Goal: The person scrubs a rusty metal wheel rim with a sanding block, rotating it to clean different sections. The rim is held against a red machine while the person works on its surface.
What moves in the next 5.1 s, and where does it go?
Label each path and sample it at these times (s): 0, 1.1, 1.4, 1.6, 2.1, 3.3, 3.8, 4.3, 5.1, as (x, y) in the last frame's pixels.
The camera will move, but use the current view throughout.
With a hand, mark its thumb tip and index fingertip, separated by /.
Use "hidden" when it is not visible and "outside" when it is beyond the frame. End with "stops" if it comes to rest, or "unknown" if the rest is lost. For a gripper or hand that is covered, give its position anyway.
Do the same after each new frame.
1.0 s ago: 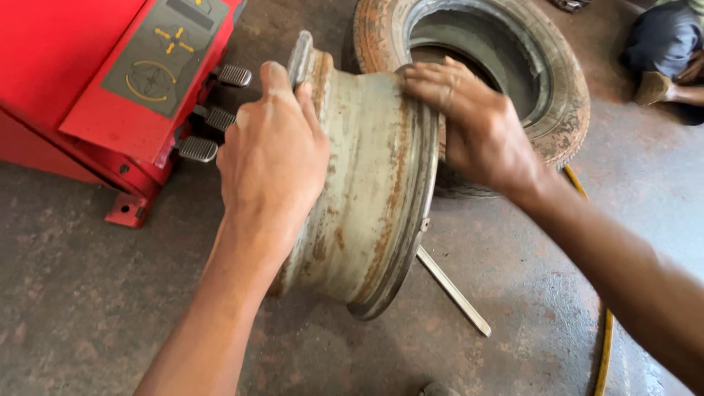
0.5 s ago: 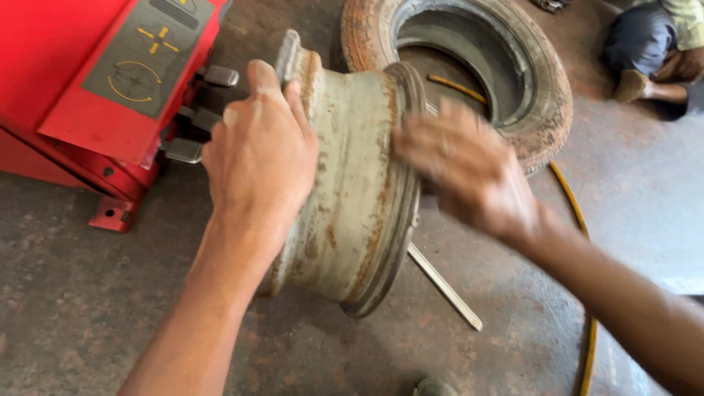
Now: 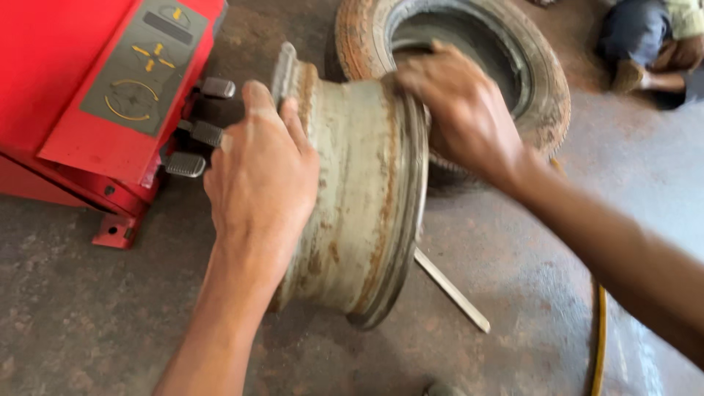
rusty metal wheel rim: (341, 189) (339, 202) (342, 205) (346, 201) (350, 202) (344, 205) (353, 215) (339, 190) (349, 192)
small reddish-brown sanding block: (393, 82) (451, 140) (446, 162) (452, 147) (383, 57) (375, 52) (369, 50) (451, 160) hidden
left hand: (296, 100)/(270, 112) (288, 131)/(274, 132) (307, 114)/(249, 112) (298, 111)/(246, 92) (301, 121)/(259, 98) (306, 136)/(257, 104) (306, 135)/(257, 108) (332, 219)/(289, 193) (298, 186)/(291, 205)
right hand: (422, 82)/(397, 84) (487, 166)/(469, 154) (418, 156)/(441, 154) (424, 133)/(448, 133) (387, 69)/(405, 66) (383, 67)/(392, 50) (373, 72)/(384, 57) (443, 148)/(417, 135) (404, 115)/(382, 112)

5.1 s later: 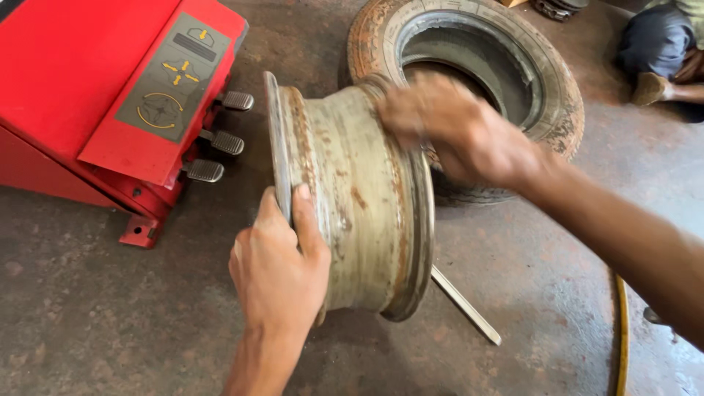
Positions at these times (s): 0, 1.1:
left hand: (302, 191)/(296, 209) (291, 213)/(262, 156)
right hand: (404, 127)/(382, 123) (402, 143)/(392, 140)

